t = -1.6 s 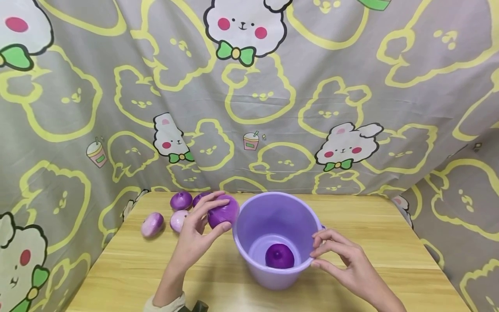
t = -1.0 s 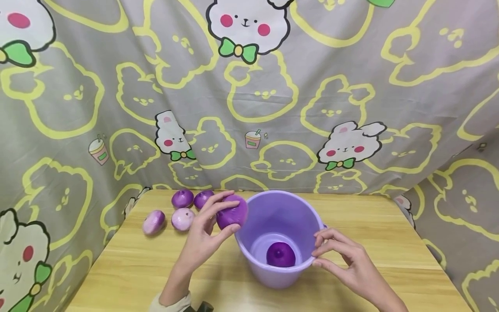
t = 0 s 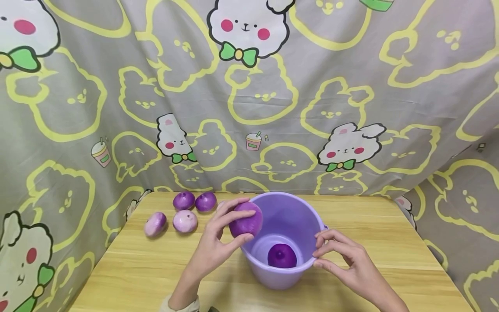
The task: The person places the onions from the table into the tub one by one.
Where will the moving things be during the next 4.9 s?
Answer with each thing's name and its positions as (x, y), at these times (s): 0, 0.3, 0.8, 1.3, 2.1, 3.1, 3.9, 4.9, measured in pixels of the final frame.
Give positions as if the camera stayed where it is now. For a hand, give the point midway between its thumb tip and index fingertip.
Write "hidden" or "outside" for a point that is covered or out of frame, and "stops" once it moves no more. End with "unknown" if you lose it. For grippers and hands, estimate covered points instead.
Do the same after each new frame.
purple and white onion: (246, 220) (249, 222) (256, 225) (260, 229) (262, 246) stops
left hand: (253, 226) (256, 228) (265, 232) (269, 236) (265, 234) (239, 218) (230, 214) (216, 208)

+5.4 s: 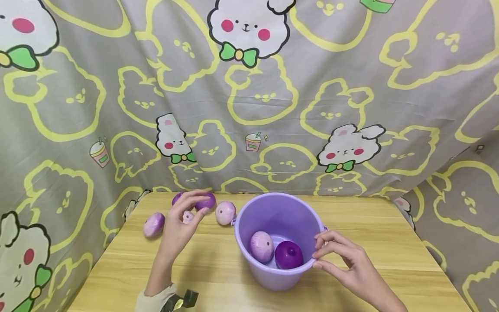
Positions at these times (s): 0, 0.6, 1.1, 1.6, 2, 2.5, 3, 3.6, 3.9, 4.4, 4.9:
left hand: (208, 206) (195, 204) (182, 202) (175, 201) (171, 201) (167, 201) (162, 204) (161, 206) (161, 207) (158, 207) (157, 209)

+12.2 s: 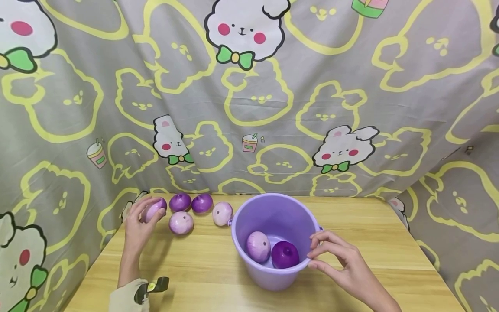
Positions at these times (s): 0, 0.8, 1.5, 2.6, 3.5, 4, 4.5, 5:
purple and white onion: (154, 210) (160, 207) (167, 205) (176, 201) (185, 201) (188, 201) (193, 201) (200, 203)
left hand: (159, 207) (165, 204) (172, 202) (182, 201) (193, 203) (196, 205) (200, 205) (207, 207)

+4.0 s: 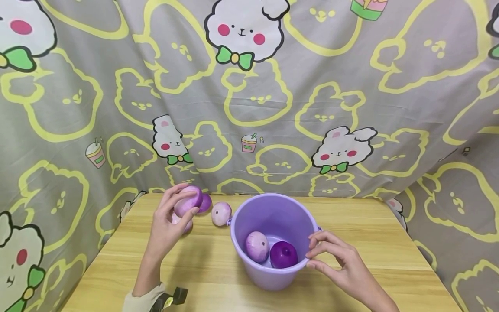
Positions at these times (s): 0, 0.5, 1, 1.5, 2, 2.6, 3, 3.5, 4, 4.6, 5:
purple and white onion: (187, 201) (192, 201) (199, 203) (214, 206) (223, 204) (233, 205) (245, 207) (258, 210) (269, 227) (273, 234) (273, 234)
left hand: (195, 204) (199, 205) (206, 207) (221, 210) (231, 210) (242, 210) (256, 214) (268, 218) (273, 219) (257, 214) (244, 207)

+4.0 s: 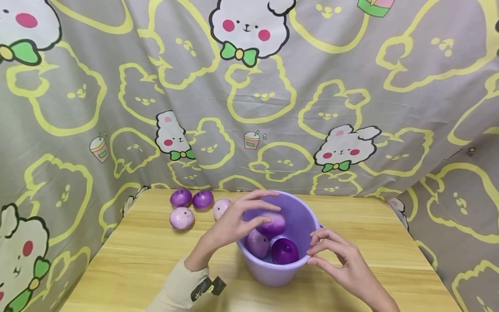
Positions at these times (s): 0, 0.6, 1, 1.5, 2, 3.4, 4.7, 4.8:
left hand: (276, 216) (260, 211) (246, 204) (232, 196) (228, 192) (227, 194) (226, 198) (226, 199)

